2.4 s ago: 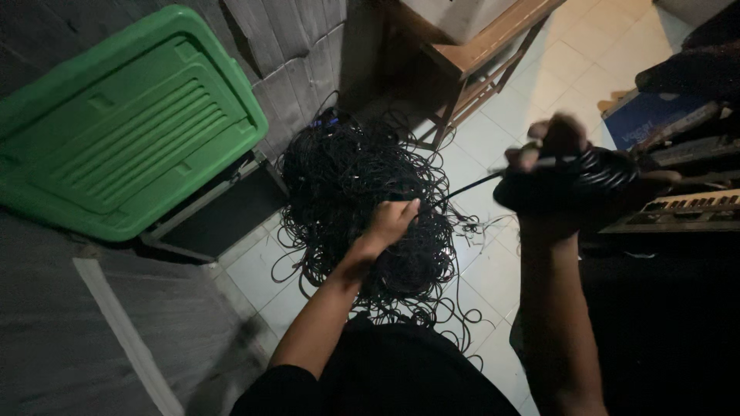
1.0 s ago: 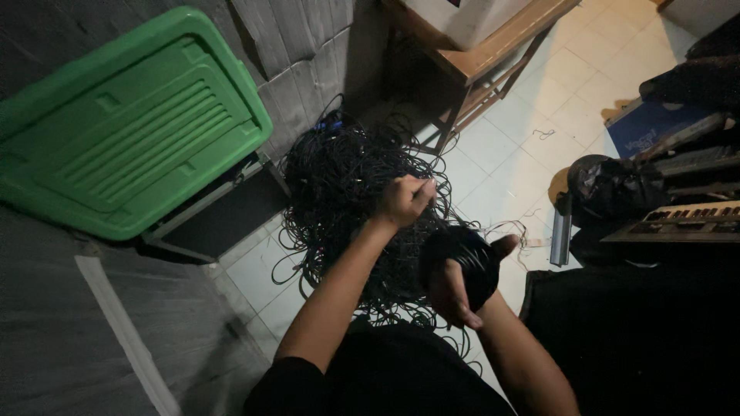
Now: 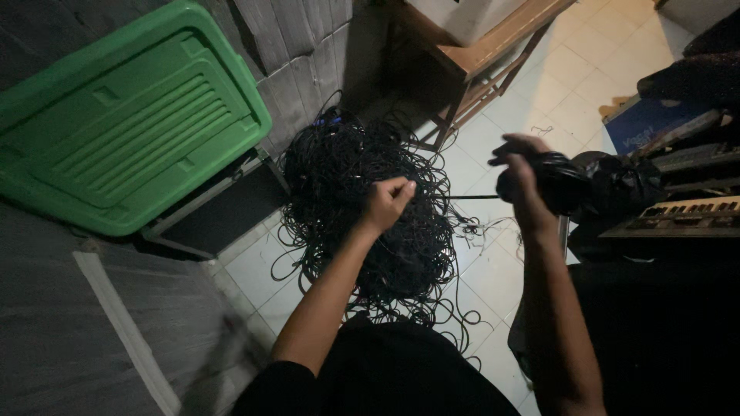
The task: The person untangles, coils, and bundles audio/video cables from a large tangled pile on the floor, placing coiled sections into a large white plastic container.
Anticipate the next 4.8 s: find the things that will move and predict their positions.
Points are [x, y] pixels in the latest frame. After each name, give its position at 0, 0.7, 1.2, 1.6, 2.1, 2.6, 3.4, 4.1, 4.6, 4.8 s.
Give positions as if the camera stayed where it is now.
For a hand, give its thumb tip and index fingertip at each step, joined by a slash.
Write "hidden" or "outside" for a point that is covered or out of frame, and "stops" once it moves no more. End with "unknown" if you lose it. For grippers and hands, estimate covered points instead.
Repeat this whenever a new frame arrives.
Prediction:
coiled black cable: [541, 185] [440, 286] [473, 240] [509, 200] [511, 196] [496, 203] [445, 257] [506, 198] [525, 195] [494, 202]
left hand: [414, 182]/[404, 198] [432, 180]/[424, 194] [433, 183]/[424, 189] [437, 188]/[426, 209] [417, 201]/[422, 204] [415, 174]/[405, 188] [434, 178]/[426, 189] [428, 193]/[420, 220] [427, 191]/[409, 211] [432, 187]/[416, 208]
right hand: [513, 158]/[506, 139] [452, 262]/[407, 285] [537, 224]/[470, 263] [591, 190]/[505, 141] [482, 179]/[496, 130] [443, 191]/[459, 184] [482, 222]/[424, 285] [567, 189]/[478, 151] [487, 163]/[485, 154] [449, 189]/[459, 218]

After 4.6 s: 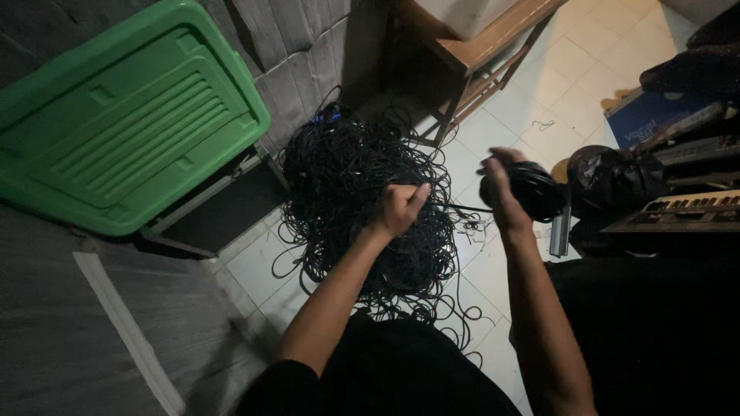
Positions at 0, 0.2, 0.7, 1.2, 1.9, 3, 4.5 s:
coiled black cable: [525, 192] [493, 199] [441, 277] [486, 197] [485, 201] [485, 232] [484, 212]
left hand: [426, 187]/[408, 207] [432, 183]/[415, 204] [410, 167]/[406, 189] [413, 186]/[410, 210] [424, 192]/[411, 205] [422, 185]/[409, 208] [415, 193]/[403, 205]
right hand: [487, 159]/[485, 150] [448, 186]/[458, 215] [455, 265]/[418, 290] [540, 185]/[458, 136] [431, 199]/[443, 208] [555, 209]/[469, 215] [436, 222]/[462, 237]

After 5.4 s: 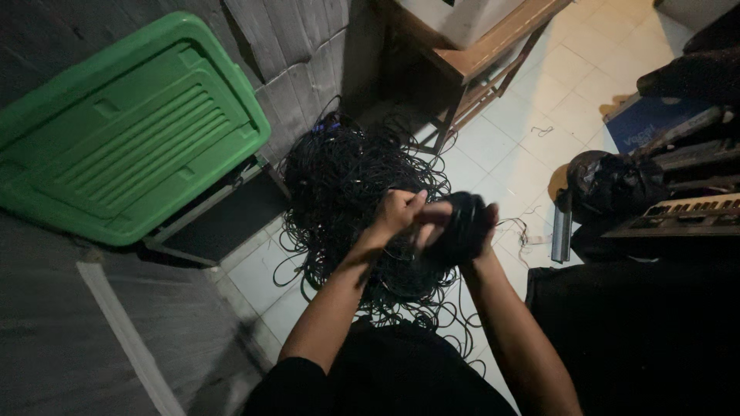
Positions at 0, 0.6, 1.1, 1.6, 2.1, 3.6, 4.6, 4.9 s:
coiled black cable: [458, 229] [512, 188] [459, 235] [456, 248] [501, 189] [459, 257] [484, 196] [469, 226]
left hand: [424, 194]/[416, 212] [433, 196]/[418, 213] [431, 178]/[412, 196] [437, 181]/[421, 205] [444, 204]/[428, 222] [428, 184]/[420, 209] [435, 199]/[421, 214] [440, 214]/[423, 222]
right hand: [506, 208]/[424, 211] [476, 164]/[475, 149] [434, 233]/[440, 250] [496, 233]/[427, 271] [521, 171]/[460, 151] [504, 231]/[420, 274] [451, 175]/[454, 199] [443, 200]/[438, 224]

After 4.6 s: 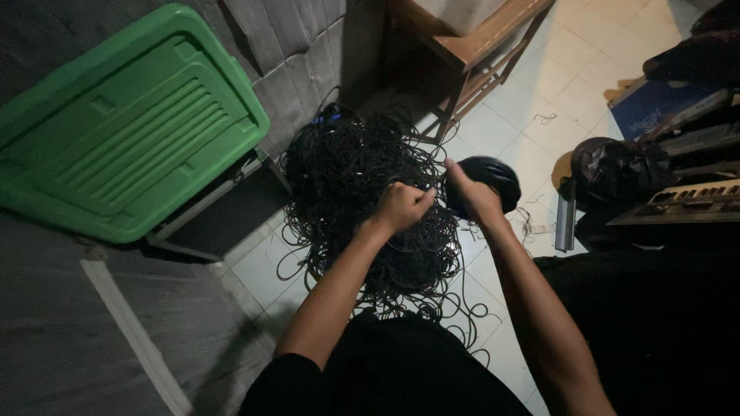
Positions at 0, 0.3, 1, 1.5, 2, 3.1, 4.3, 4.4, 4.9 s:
coiled black cable: [483, 187] [469, 218] [489, 220] [484, 195] [496, 200] [485, 214] [501, 222] [503, 222] [537, 215]
left hand: [433, 191]/[420, 206] [438, 206]/[422, 215] [435, 193]/[421, 215] [425, 206]/[443, 192] [451, 216]/[454, 213] [457, 213]/[458, 206] [467, 210]/[474, 219] [478, 217]/[474, 226] [510, 221]/[506, 222]
right hand: [449, 166]/[453, 191] [442, 192]/[438, 216] [547, 187]/[446, 214] [505, 167]/[461, 144] [466, 176]/[495, 147] [449, 202]/[451, 184] [484, 209]/[470, 234] [485, 210]/[473, 233] [529, 241]/[536, 230]

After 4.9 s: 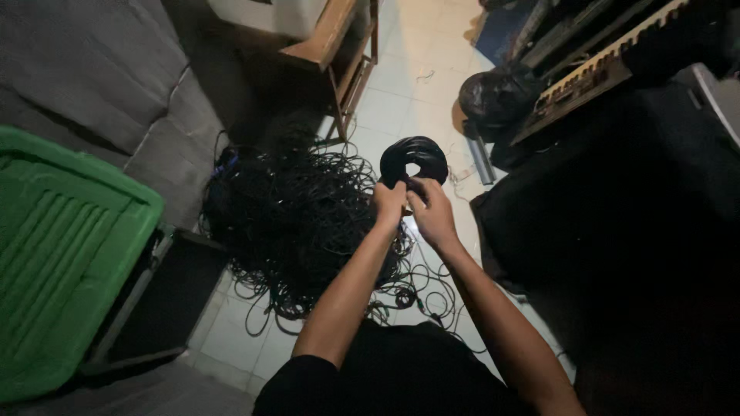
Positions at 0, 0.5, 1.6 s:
coiled black cable: [414, 168] [448, 172] [457, 104]
left hand: [401, 183]/[400, 186] [435, 184]/[436, 187] [448, 109]/[452, 115]
right hand: [411, 193]/[414, 181] [462, 186]/[500, 160] [469, 104]/[467, 102]

